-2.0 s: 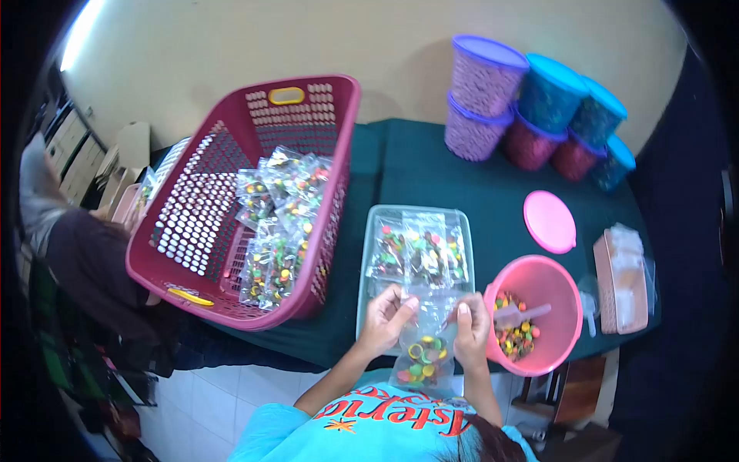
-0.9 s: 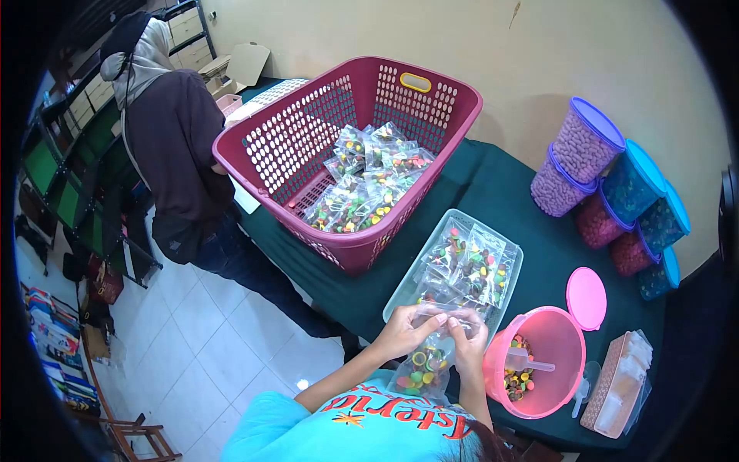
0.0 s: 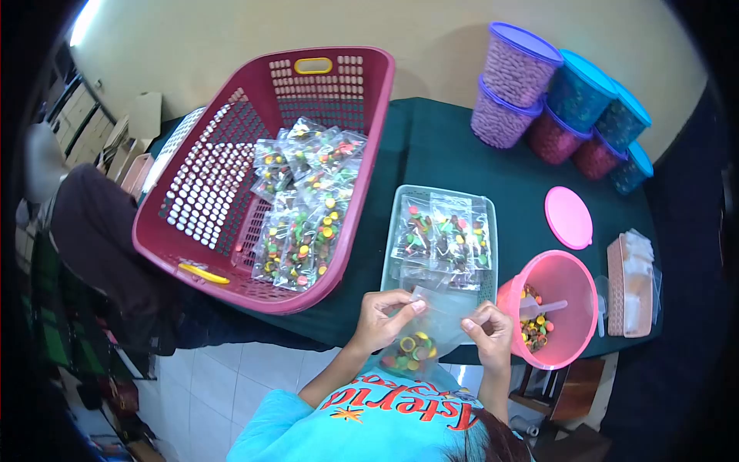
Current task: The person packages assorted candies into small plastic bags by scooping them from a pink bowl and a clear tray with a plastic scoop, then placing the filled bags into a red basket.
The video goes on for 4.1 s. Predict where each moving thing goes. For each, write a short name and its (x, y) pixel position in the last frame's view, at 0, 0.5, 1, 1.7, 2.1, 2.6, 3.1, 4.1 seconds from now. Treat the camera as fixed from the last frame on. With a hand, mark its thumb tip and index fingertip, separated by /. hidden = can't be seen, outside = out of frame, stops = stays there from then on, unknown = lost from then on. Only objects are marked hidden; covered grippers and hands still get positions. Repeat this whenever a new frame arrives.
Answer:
clear zip bag of candies: (425, 333) (456, 331) (426, 293) (412, 294) (415, 302) stops
left hand: (419, 307)/(425, 305) (456, 322)/(455, 302) (420, 280)/(412, 264) (409, 283)/(398, 263) (413, 290)/(400, 266) (644, 328)/(646, 322) (623, 322)/(634, 312) (615, 319)/(628, 303)
right hand: (462, 323)/(471, 329) (489, 311)/(490, 308) (442, 304)/(451, 285) (422, 306)/(447, 284) (439, 323)/(472, 292) (594, 372)/(595, 357) (628, 318)/(633, 318) (625, 317)/(626, 322)

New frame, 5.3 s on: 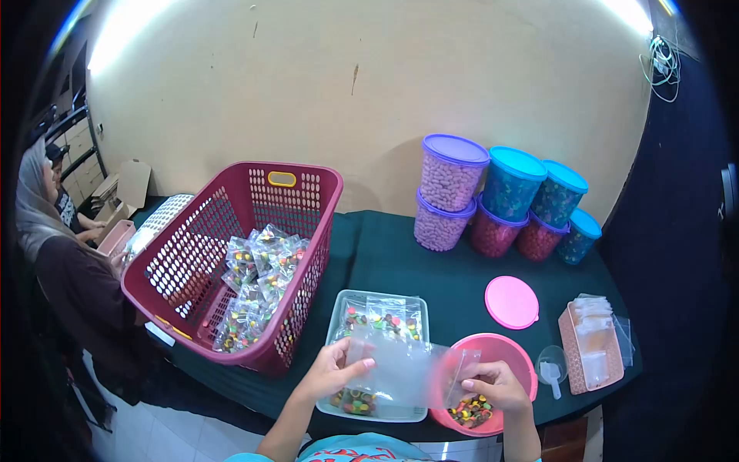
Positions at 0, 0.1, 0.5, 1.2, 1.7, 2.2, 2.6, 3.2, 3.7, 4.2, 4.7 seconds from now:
clear zip bag: (406, 372) (395, 379) (401, 380) (412, 356) (387, 372) (394, 361) (397, 351) (365, 337) (364, 325) (375, 335) (391, 360)
translucent plastic scoop: (471, 387) (471, 387) (471, 387) (471, 387) (471, 387) (471, 387) (469, 386) (469, 389) (489, 361) (406, 393) (407, 403)
left hand: (372, 364)/(372, 348) (358, 359)/(346, 334) (371, 401)/(377, 390) (398, 395)/(392, 391) (390, 380)/(415, 379) (395, 378)/(415, 379) (389, 348)/(418, 357) (351, 334)/(385, 334) (344, 317)/(384, 320) (356, 323)/(400, 331) (392, 369)/(417, 358)
right hand: (466, 386)/(457, 381) (448, 396)/(444, 393) (365, 398)/(377, 401) (404, 386)/(411, 372) (399, 408)/(397, 402) (412, 406)/(411, 399) (492, 389)/(487, 370) (493, 387)/(490, 382) (506, 378)/(509, 361) (421, 437)/(418, 425) (405, 439)/(408, 424)

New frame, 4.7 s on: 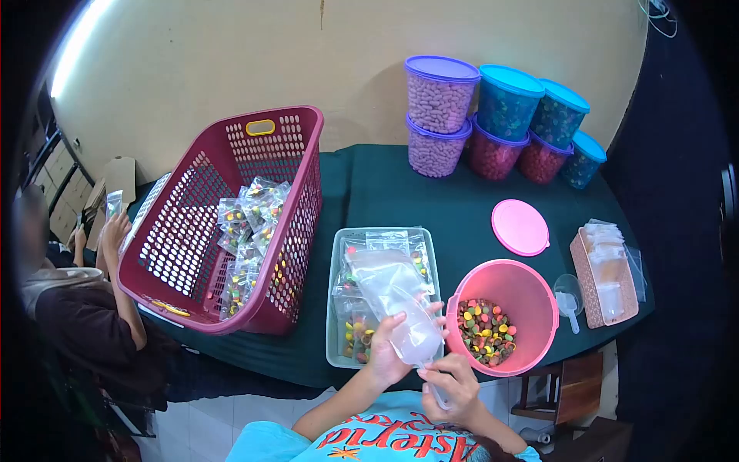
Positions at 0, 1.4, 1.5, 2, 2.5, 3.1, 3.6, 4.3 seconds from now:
clear zip bag: (395, 303) (347, 276) (342, 272) (437, 323) (456, 355) (436, 315) (437, 311) (456, 326)
translucent plastic scoop: (420, 349) (380, 319) (382, 321) (468, 345) (474, 365) (496, 298) (490, 296) (486, 301)
left hand: (397, 313)/(425, 297) (358, 292)/(376, 271) (359, 294)/(374, 268) (401, 430)/(437, 381) (458, 385)/(472, 342) (432, 324)/(427, 300) (442, 344)/(434, 299) (464, 362)/(459, 304)
right hand: (421, 392)/(422, 376) (407, 361)/(407, 356) (402, 364)/(407, 355) (491, 369)/(501, 357) (503, 374)/(506, 366) (510, 303)/(509, 300) (503, 304)/(503, 302) (498, 303)/(499, 303)

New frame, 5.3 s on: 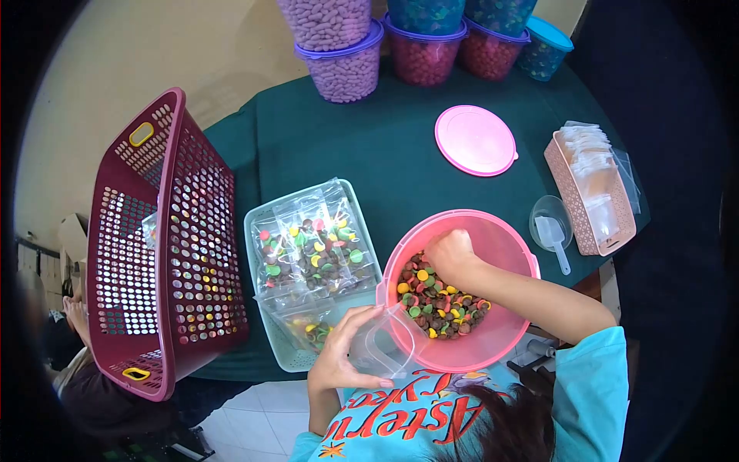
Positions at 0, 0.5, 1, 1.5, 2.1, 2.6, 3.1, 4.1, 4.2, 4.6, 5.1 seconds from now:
clear zip bag: (381, 344) (383, 345) (385, 347) (384, 346) (390, 360) (437, 332) (447, 330) (401, 329) (376, 329) (315, 342) (351, 338)
translucent plastic scoop: hidden hidden (419, 261) (412, 270) (463, 302) (482, 267) (471, 281) (478, 280) (490, 271) (467, 276) (446, 273)
right hand: (441, 261)/(444, 257) (429, 268)/(427, 259) (437, 285)/(435, 275) (436, 287)/(433, 280) (477, 283)/(481, 283) (519, 257)/(531, 252) (517, 268)/(524, 263) (511, 271)/(513, 267) (521, 263)/(523, 260) (490, 288)/(479, 275) (455, 277)/(453, 273)

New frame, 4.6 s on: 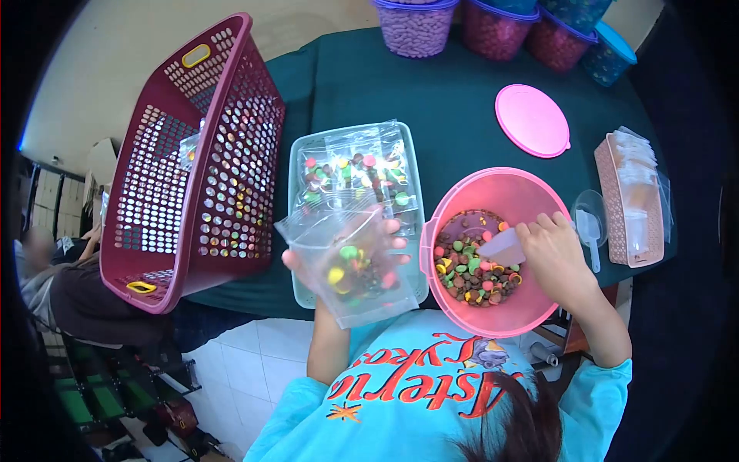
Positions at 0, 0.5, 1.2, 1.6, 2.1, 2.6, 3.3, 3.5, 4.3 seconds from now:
clear zip bag: (352, 266) (390, 271) (371, 266) (469, 286) (474, 304) (464, 304) (320, 326) (320, 301) (376, 317)
translucent plastic scoop: (506, 246) (483, 241) (488, 263) (550, 229) (516, 267) (535, 269) (470, 243) stops
left hand: (274, 264)/(376, 213) (319, 251)/(424, 231) (298, 249)/(403, 218) (462, 340)/(475, 243) (475, 343)/(478, 257) (465, 346)/(466, 258) (293, 286)/(351, 263) (305, 270)/(319, 246) (343, 299)/(353, 291)
right hand: (532, 255)/(525, 238) (496, 241)/(496, 236) (526, 246)/(525, 242) (610, 209)/(607, 219) (577, 259)/(581, 264) (578, 264)/(581, 270) (361, 284)/(363, 251) (364, 265)/(359, 248) (397, 289)/(392, 288)

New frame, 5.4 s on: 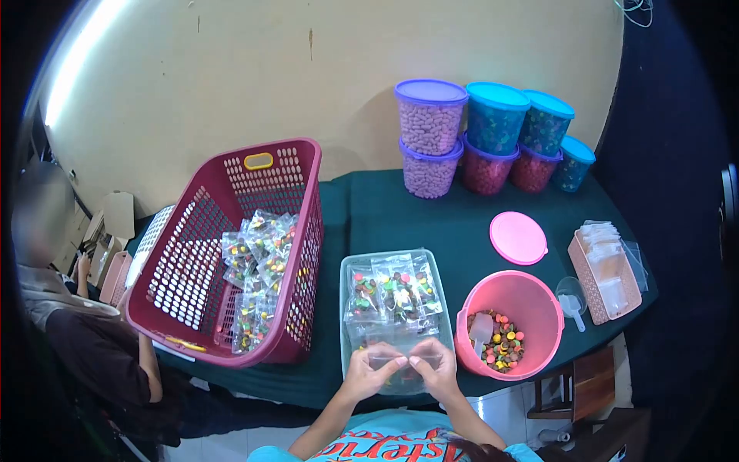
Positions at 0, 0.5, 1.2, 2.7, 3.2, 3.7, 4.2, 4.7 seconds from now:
clear zip bag: (402, 370) (396, 360) (383, 368) (418, 341) (410, 348) (398, 349) (412, 358) (407, 329)
left hand: (402, 359)/(403, 356) (407, 360)/(406, 347) (356, 364)/(355, 361) (405, 338)/(411, 332) (409, 347)/(408, 344) (387, 352)/(386, 348) (386, 360)/(384, 357) (368, 313)/(371, 303)
right hand: (410, 358)/(411, 357) (410, 349)/(405, 342) (406, 343)/(404, 341) (439, 325)/(434, 328) (414, 347)/(415, 345) (414, 345)/(418, 341) (444, 352)/(447, 350) (421, 339)/(420, 324)

